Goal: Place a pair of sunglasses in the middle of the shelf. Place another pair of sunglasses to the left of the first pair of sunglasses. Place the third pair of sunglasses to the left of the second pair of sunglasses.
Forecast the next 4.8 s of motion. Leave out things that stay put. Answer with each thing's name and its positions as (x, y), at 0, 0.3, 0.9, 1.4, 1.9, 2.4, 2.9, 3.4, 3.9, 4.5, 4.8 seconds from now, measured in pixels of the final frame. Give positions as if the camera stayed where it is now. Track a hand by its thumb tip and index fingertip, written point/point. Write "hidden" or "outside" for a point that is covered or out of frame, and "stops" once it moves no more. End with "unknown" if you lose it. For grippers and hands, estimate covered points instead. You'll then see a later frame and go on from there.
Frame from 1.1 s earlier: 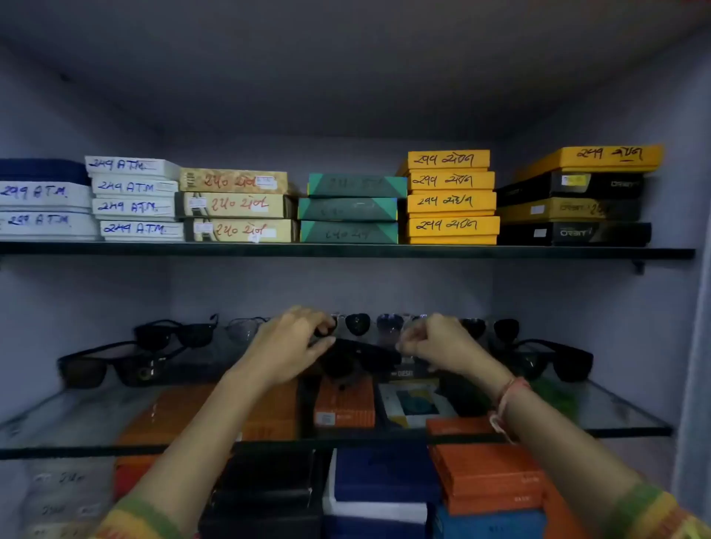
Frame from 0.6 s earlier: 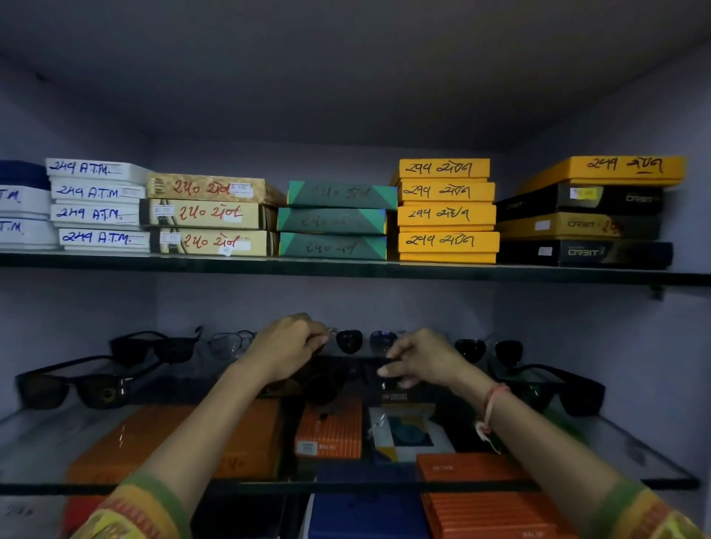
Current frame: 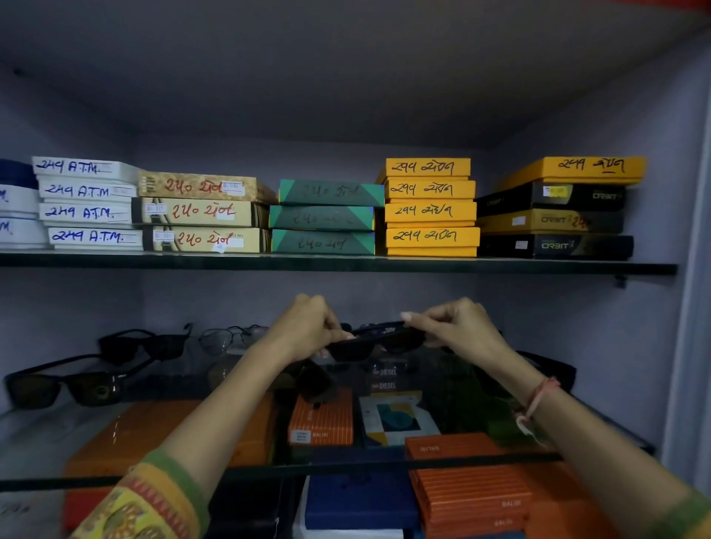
black sunglasses: (374, 343) (385, 352) (407, 376) (393, 376) stops
brown-tinted sunglasses: (304, 378) (304, 378) (304, 378) (304, 378) (294, 378) (291, 345) (299, 357) (310, 369) (306, 378) stops
dark brown sunglasses: hidden hidden (262, 371) (262, 371) (262, 371) (262, 371) (262, 371) (262, 371) (262, 371) (247, 366) (236, 350)
left hand: (351, 334)/(341, 338) (357, 335)/(339, 340) (368, 359)/(360, 361) (329, 335)/(312, 345) (271, 337)/(269, 334) (275, 335)/(269, 337) (278, 336)/(273, 341) (268, 351)/(254, 357) (266, 361)/(250, 364) (261, 359)/(240, 358) (233, 344)/(215, 342)
right hand: (402, 318)/(407, 332) (415, 335)/(427, 335) (446, 357)/(460, 353) (380, 331)/(410, 338) (294, 386)/(314, 385) (303, 319)/(320, 321) (324, 339)/(339, 333) (348, 342)/(357, 344) (343, 353)/(352, 344) (344, 351)/(348, 340) (334, 349)/(347, 344)

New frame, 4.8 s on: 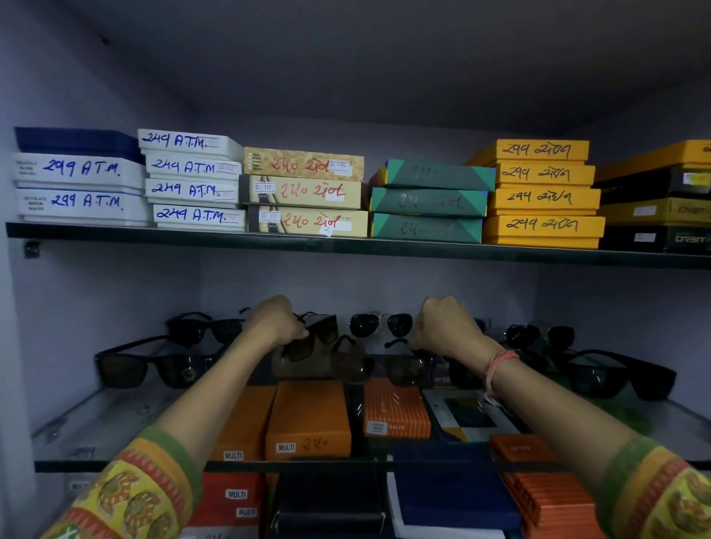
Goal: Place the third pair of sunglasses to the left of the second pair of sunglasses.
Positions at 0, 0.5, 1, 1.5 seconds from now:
dark brown sunglasses: (309, 338) (322, 333) (312, 339) (285, 365)
left hand: (307, 331)/(290, 329) (303, 330)/(295, 326) (286, 322)/(275, 324) (250, 352)/(235, 338)
right hand: (411, 341)/(429, 336) (346, 319)/(354, 322) (349, 308)/(349, 307) (316, 346)/(331, 334)

